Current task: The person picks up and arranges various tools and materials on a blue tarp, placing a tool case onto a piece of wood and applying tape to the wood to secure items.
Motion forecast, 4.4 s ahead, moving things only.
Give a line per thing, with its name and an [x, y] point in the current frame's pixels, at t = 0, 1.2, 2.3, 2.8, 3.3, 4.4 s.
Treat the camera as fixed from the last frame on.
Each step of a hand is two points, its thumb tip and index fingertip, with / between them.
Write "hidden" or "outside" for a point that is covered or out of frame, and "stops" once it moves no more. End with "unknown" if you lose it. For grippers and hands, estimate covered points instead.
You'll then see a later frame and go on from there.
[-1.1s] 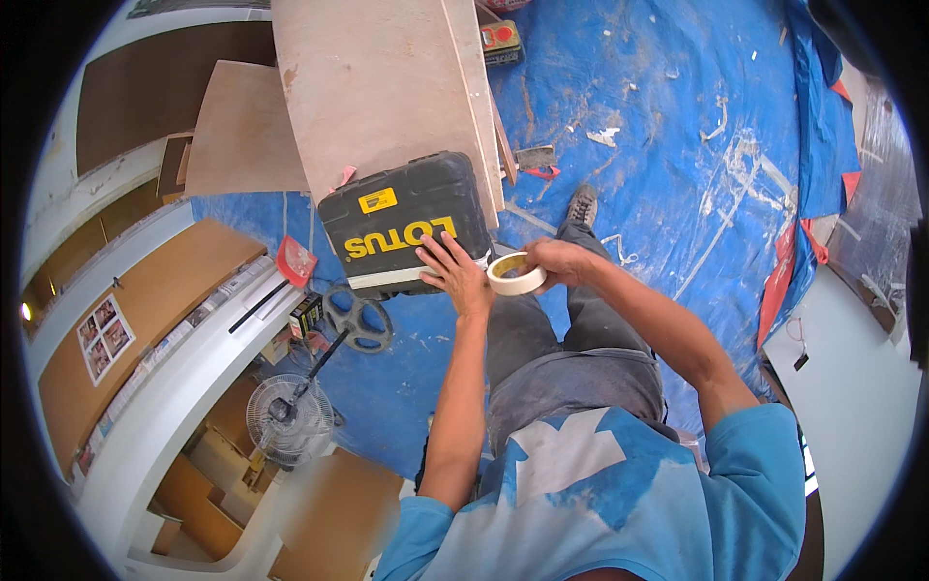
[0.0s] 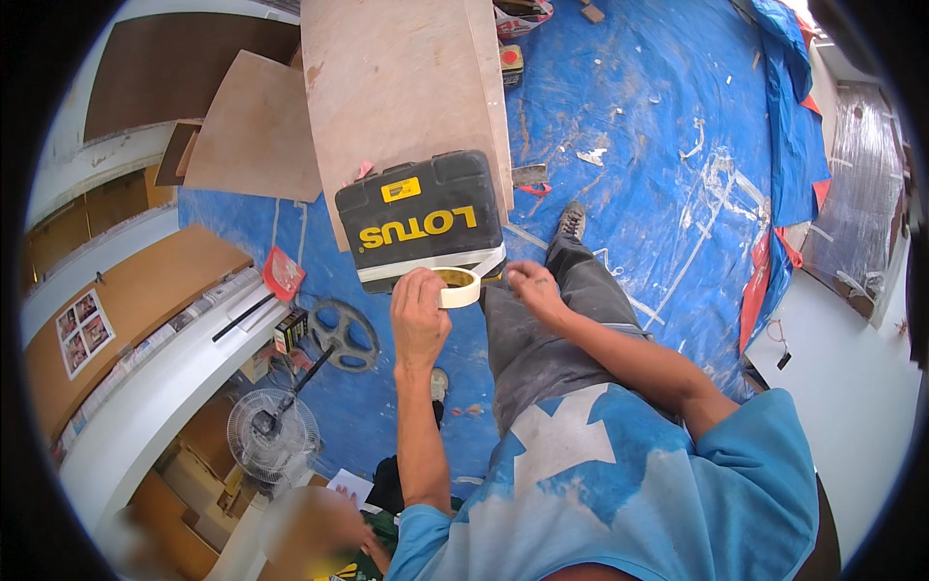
roll of masking tape: [454, 286] [353, 273] [385, 257] [401, 261] [405, 267] [389, 261]
black LOTUS tool case: [420, 218] [400, 226] [405, 219] [412, 228] [422, 232] [426, 232]
left hand: [436, 296]/[439, 285] [343, 276]/[342, 275] [373, 262]/[370, 258] [391, 263]/[390, 255] [395, 273]/[382, 271] [385, 266]/[410, 268]
right hand: [505, 273]/[504, 269] [515, 250]/[519, 238] [520, 249]/[524, 234] [528, 251]/[525, 235] [535, 252]/[531, 235] [469, 164]/[478, 148]

